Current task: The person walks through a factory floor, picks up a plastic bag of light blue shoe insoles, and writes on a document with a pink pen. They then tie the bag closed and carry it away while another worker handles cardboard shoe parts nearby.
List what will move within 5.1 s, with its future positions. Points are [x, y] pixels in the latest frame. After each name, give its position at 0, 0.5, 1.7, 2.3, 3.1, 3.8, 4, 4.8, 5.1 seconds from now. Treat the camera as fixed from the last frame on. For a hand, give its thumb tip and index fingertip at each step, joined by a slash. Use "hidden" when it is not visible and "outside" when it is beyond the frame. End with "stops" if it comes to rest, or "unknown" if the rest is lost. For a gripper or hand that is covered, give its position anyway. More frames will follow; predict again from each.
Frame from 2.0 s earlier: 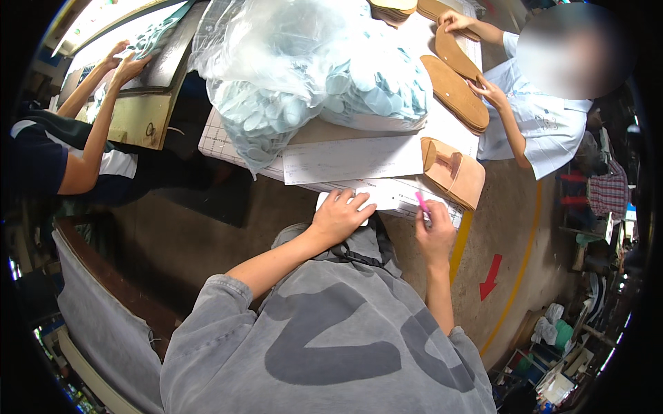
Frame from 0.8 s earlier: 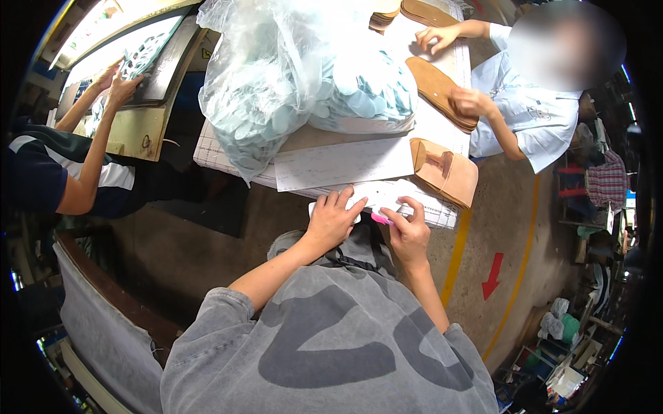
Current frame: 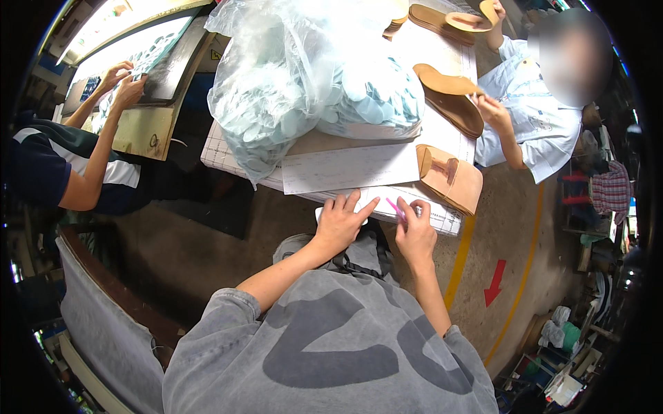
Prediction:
pink pen: [396, 209] [375, 234] [407, 207] [424, 231] [415, 218] stops
left hand: [357, 222]/[379, 199] [366, 233]/[368, 222] [368, 225]/[363, 219] [369, 224]/[365, 217] stops
right hand: [401, 220]/[400, 199] [379, 238]/[378, 234] [405, 215]/[400, 204] [408, 204]/[402, 211] [403, 191]/[395, 204] stops

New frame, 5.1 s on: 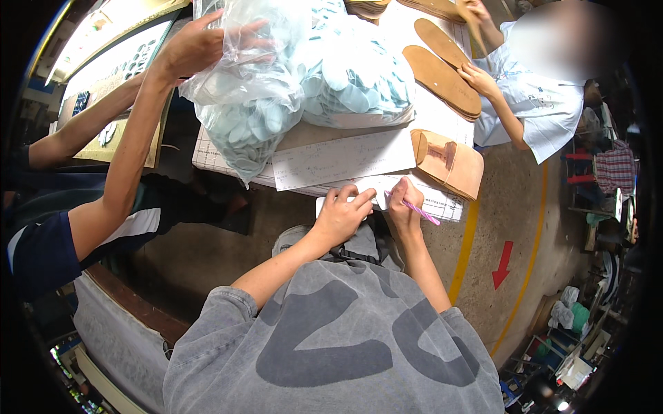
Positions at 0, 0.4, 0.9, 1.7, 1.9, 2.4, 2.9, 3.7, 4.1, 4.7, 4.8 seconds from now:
pink pen: [416, 209] [415, 207] [424, 204] [422, 205] [422, 204] [424, 204] [426, 201] [430, 198] stops
right hand: [401, 178]/[398, 192] [404, 176]/[396, 190] [416, 174]/[405, 188] [412, 174]/[404, 188] [412, 174]/[405, 187] [415, 173]/[407, 186] [417, 173]/[408, 183] [421, 170]/[413, 181] stops

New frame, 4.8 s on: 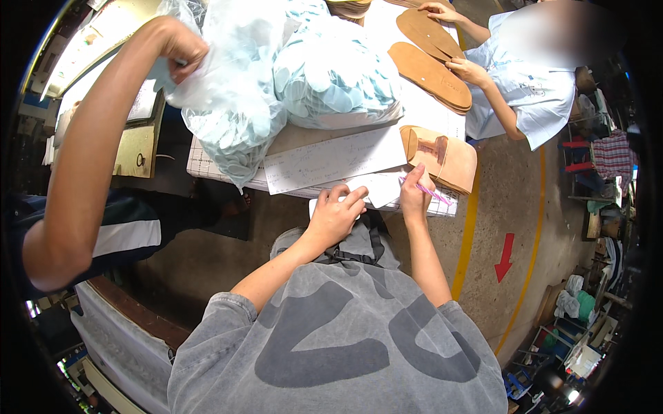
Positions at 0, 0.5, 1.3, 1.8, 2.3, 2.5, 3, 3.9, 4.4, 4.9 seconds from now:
pink pen: [426, 190] [426, 201] [415, 207] [427, 202] [434, 201] [420, 197] [413, 197] [424, 194] [405, 200] [431, 201]
left hand: [361, 210]/[359, 205] [362, 210]/[359, 205] [362, 211]/[360, 204] [362, 210]/[359, 204] [359, 210]/[358, 203] [359, 210]/[359, 204] [359, 211]/[358, 205] [333, 191]/[330, 187] [350, 210]/[347, 201] [349, 213]/[346, 205]
right hand: [417, 164]/[409, 175] [415, 173]/[404, 188] [401, 178]/[394, 194] [417, 175]/[403, 192] [425, 177]/[409, 195] [410, 171]/[397, 187] [404, 171]/[392, 185] [412, 191]/[403, 186] [411, 199]/[408, 196] [417, 178]/[399, 197]

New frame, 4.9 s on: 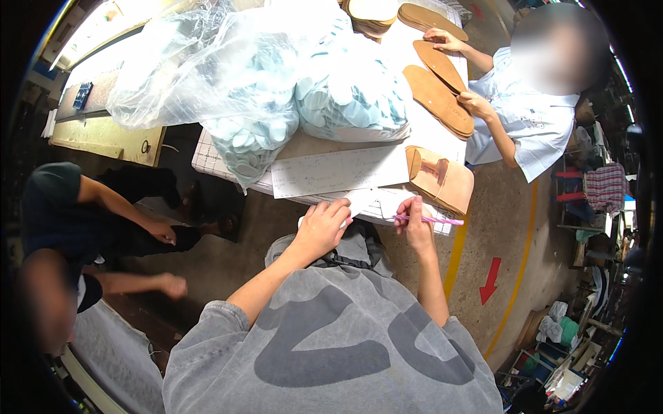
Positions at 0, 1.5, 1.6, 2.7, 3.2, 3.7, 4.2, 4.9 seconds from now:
pink pen: [428, 219] [343, 208] [342, 208] [395, 228] [386, 227] [398, 212] [379, 217] [375, 218]
small white paper slip: [375, 204] [375, 204] [375, 204] [373, 201] [398, 201] stops
white phone: [319, 224] [281, 239] [280, 239] [306, 231] stops
left hand: [348, 224]/[347, 216] [308, 219]/[304, 216] [308, 219]/[304, 216] [339, 233]/[337, 227] stops
right hand: [417, 197]/[398, 212] [322, 181]/[326, 190] [320, 183]/[324, 192] [389, 198]/[378, 203] [373, 196]/[372, 201] [391, 182]/[380, 193] [366, 189]/[360, 203] [361, 189]/[358, 203]

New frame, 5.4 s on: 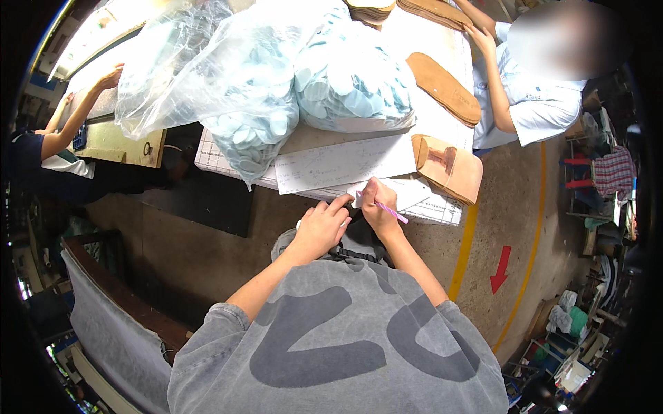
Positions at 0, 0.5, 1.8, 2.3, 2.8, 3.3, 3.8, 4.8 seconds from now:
pink pen: [384, 207] [386, 207] [393, 207] [394, 206] [395, 206] [398, 208] [398, 204] [408, 206]
right hand: [368, 180]/[367, 193] [370, 179]/[369, 193] [382, 177]/[374, 192] [383, 177]/[378, 192] [386, 176]/[379, 191] [389, 177]/[381, 190] [390, 174]/[380, 189] [399, 177]/[386, 190]

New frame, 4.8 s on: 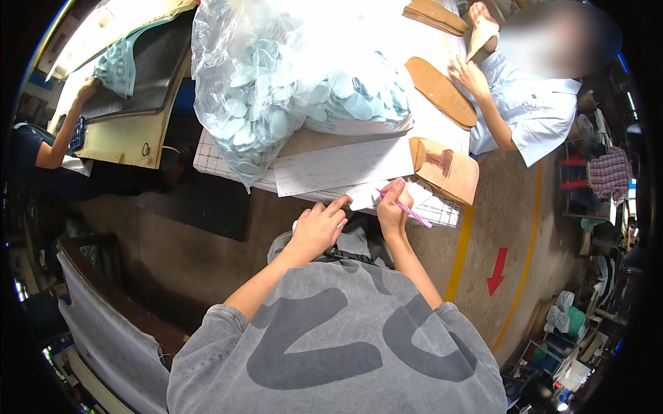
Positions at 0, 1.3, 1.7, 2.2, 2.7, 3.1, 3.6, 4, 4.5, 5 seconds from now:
pink pen: [405, 208] [393, 213] [393, 214] [395, 215] [392, 215] [412, 208] [409, 199] [388, 188] [396, 205] [388, 222]
right hand: [397, 180]/[383, 193] [382, 185]/[375, 199] [384, 185]/[376, 199] [385, 186]/[375, 201] [379, 187]/[373, 201] [412, 185]/[392, 198] [399, 172]/[389, 185] [378, 160]/[375, 173] [388, 181]/[375, 200] [366, 199]/[356, 218]

